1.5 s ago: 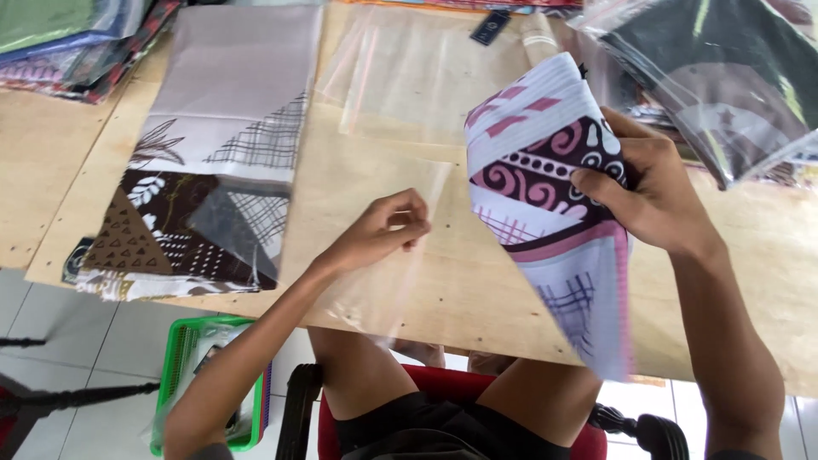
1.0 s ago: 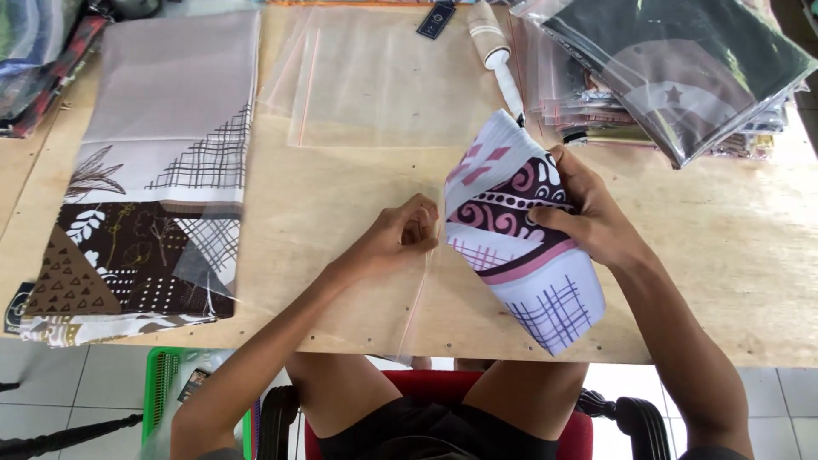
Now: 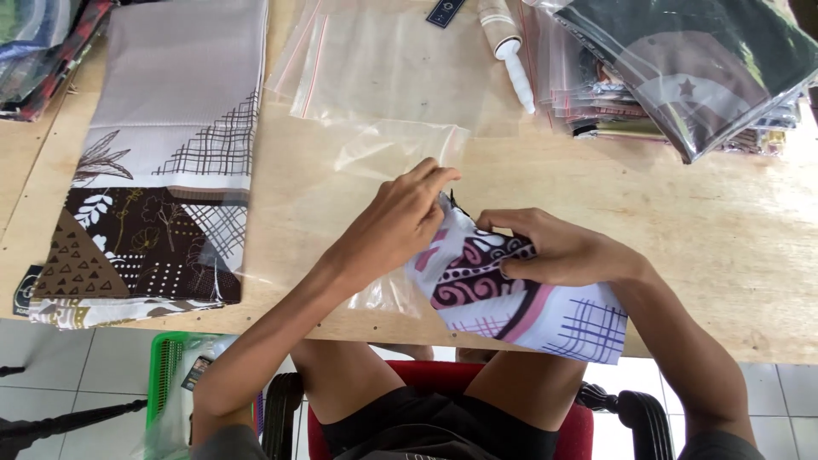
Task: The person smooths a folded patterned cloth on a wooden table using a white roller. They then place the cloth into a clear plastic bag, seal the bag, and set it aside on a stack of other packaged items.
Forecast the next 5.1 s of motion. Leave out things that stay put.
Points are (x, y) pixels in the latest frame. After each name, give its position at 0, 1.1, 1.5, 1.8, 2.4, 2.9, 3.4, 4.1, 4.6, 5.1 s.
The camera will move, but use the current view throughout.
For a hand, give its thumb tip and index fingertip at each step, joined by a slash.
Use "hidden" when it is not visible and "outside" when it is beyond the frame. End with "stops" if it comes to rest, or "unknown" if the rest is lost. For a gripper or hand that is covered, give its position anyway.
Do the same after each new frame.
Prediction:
folded lilac and dark patterned cloth: (511, 281) (477, 266) (460, 282) (471, 254) (489, 316) (464, 288) (442, 282) (501, 263) (462, 267) (451, 262)
clear plastic zip bag: (358, 217) (363, 202) (370, 209) (379, 208) (439, 237) (497, 235) (487, 225) (512, 202) (445, 207) (450, 205)
left hand: (429, 204)/(462, 182) (426, 168)/(444, 125) (437, 179)/(465, 147) (453, 217)/(479, 172) (496, 301)/(547, 271) (532, 335)/(566, 290) (465, 284)/(505, 261) (405, 253)/(433, 235) (437, 279)/(474, 290) (428, 278)/(459, 243)
right hand: (508, 270)/(469, 252) (460, 264)/(435, 240) (452, 244)/(430, 211) (475, 245)/(464, 208) (504, 316)/(506, 297) (492, 304)/(489, 268) (470, 284)/(485, 225) (530, 245)/(584, 185) (480, 224)/(485, 205) (459, 243)/(471, 209)

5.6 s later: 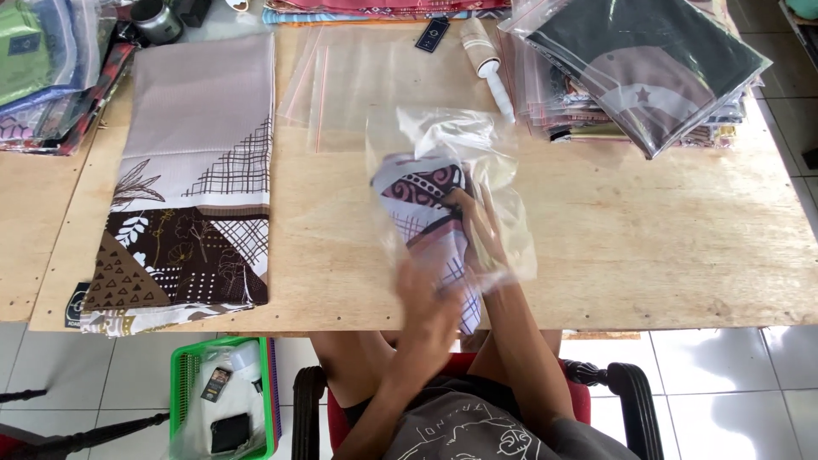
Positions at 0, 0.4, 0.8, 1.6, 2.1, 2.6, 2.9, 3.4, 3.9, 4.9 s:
folded lilac and dark patterned cloth: (432, 230) (436, 206) (435, 202) (429, 228) (445, 207) (437, 209) (441, 209) (444, 211) (455, 197) (437, 201)
left hand: (450, 297)/(477, 272) (407, 301)/(425, 244) (411, 320)/(448, 258) (413, 251)/(373, 216) (398, 258)/(382, 219) (396, 260)/(381, 214) (396, 260)/(378, 213) (394, 256)/(361, 214) (398, 254)/(371, 209) (381, 258)/(356, 217)
right hand: (441, 230)/(445, 200) (446, 161)/(455, 131) (414, 147)/(404, 137) (397, 203)/(396, 180) (442, 168)/(433, 160) (429, 179)/(428, 175) (410, 181)/(422, 199) (411, 213)/(404, 195) (430, 198)/(433, 180) (392, 207)/(391, 179)

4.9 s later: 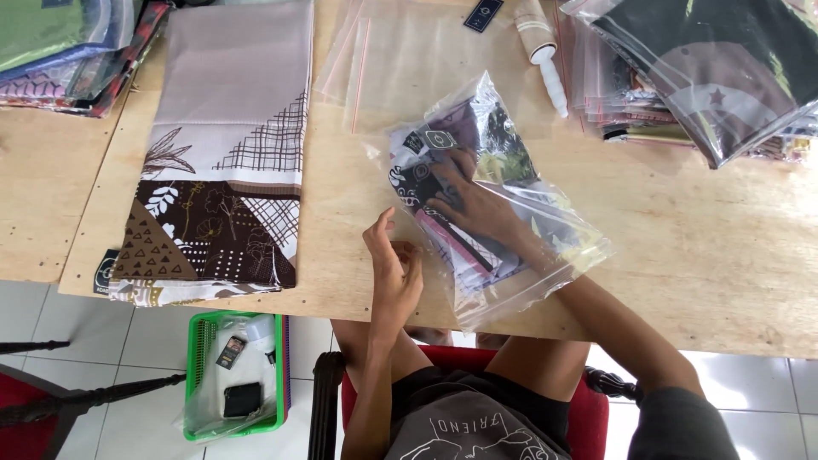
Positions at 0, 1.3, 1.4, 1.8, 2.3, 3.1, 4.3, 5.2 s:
left hand: (413, 254)/(391, 210) (411, 259)/(389, 218) (411, 258)/(390, 219) (412, 176)/(407, 151) (364, 110)/(380, 87) (429, 156)/(433, 127) (436, 153)/(428, 119) (437, 155)/(429, 111)
right hand: (427, 201)/(428, 171) (405, 190)/(395, 161) (412, 199)/(405, 168) (415, 212)/(409, 180) (394, 181)/(383, 151) (436, 241)/(438, 202) (404, 166)/(407, 120) (441, 143)/(438, 108)

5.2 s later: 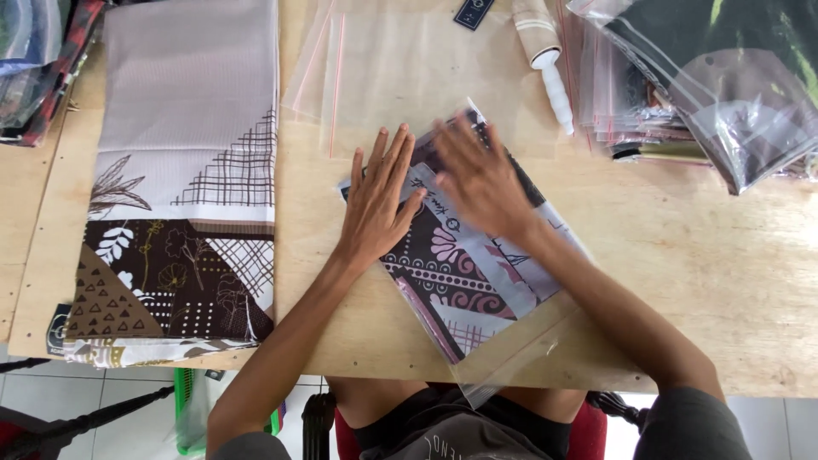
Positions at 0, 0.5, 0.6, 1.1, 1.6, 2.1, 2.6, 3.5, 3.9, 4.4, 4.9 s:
folded lilac and dark patterned cloth: (463, 233) (463, 233) (463, 233) (470, 241) (521, 293) (460, 321) (455, 285) stops
clear plastic zip bag: (473, 249) (473, 249) (473, 249) (480, 252) (567, 286) (476, 322) (474, 286) stops
left hand: (427, 188)/(417, 138) (426, 199)/(417, 152) (416, 193)/(398, 144) (367, 207)/(370, 184) (361, 348)/(338, 272) (392, 256)/(353, 198) (443, 292)/(443, 247) (489, 255)/(498, 207) (492, 233)/(494, 186) (510, 255)/(515, 202) (507, 261)/(517, 214)
right hand: (432, 176)/(427, 133) (484, 202)/(478, 157) (491, 245)/(484, 192) (495, 366)/(473, 349) outside/(798, 292) (628, 222)/(646, 190) (427, 346)/(445, 291) (477, 263)/(494, 214) (497, 241)/(498, 193) (514, 257)/(512, 202) (552, 223)/(537, 188)

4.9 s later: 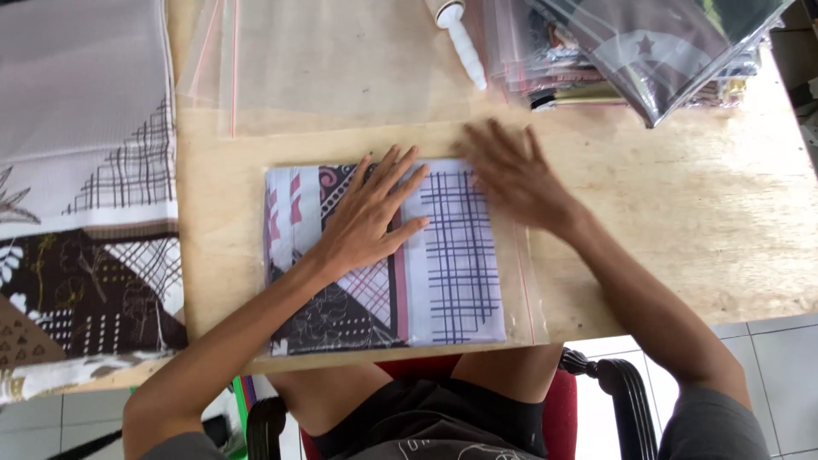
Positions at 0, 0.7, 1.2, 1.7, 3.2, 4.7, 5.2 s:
left hand: (429, 221)/(432, 171) (405, 349)/(414, 287) (406, 343)/(419, 280) (500, 313)/(522, 262) (498, 194)/(504, 171) (494, 196)/(503, 155) (504, 158)/(497, 146)
right hand: (474, 178)/(454, 143) (293, 265)/(252, 243) (354, 181)/(316, 148) (475, 188)/(452, 157) (505, 165)/(509, 165) (511, 175)/(508, 149) (508, 174)/(511, 136)

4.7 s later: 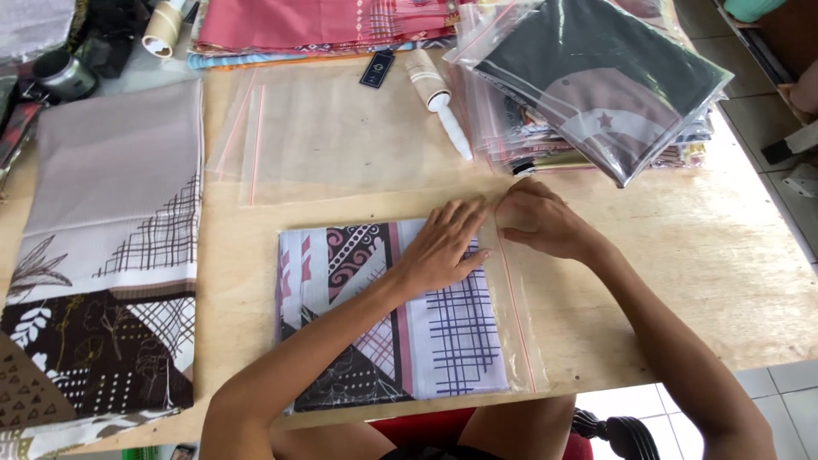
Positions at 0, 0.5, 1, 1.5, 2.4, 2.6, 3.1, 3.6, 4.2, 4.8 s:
clear plastic zip bag: (408, 309) (410, 307) (409, 309) (410, 308) (411, 309) (410, 308) (409, 311) (406, 311) (408, 310) (400, 294)
left hand: (488, 254)/(494, 218) (496, 220)/(489, 210) (498, 216)/(500, 215) (499, 220)/(493, 220) (493, 219)/(491, 222) (497, 222)/(489, 223) (500, 228)/(493, 228) (498, 223)/(495, 223) (495, 221)/(494, 223) (467, 188)/(467, 186)
right hand: (503, 234)/(498, 212) (501, 234)/(502, 201) (499, 234)/(508, 231) (503, 233)/(509, 235) (502, 235)/(519, 239) (499, 242)/(521, 245) (495, 241)/(517, 246) (500, 232)/(511, 234) (496, 230)/(514, 235) (490, 247)/(521, 251)

